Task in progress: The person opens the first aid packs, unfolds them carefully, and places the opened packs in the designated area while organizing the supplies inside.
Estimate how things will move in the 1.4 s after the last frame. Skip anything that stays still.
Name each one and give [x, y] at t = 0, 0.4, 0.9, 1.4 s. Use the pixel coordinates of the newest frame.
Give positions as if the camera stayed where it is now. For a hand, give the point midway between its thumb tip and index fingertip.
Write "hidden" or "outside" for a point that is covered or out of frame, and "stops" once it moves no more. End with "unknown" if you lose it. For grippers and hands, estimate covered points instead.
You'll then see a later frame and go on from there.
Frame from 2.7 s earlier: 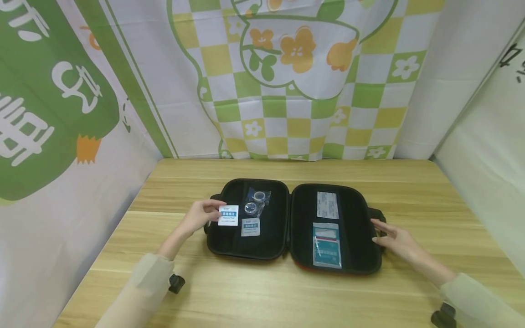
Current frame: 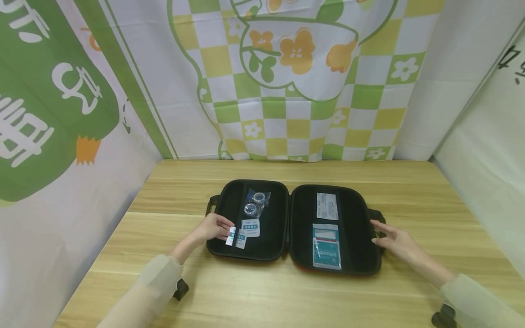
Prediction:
white and blue alcohol wipe packet: [236, 238] [241, 240] [245, 242] [246, 244]

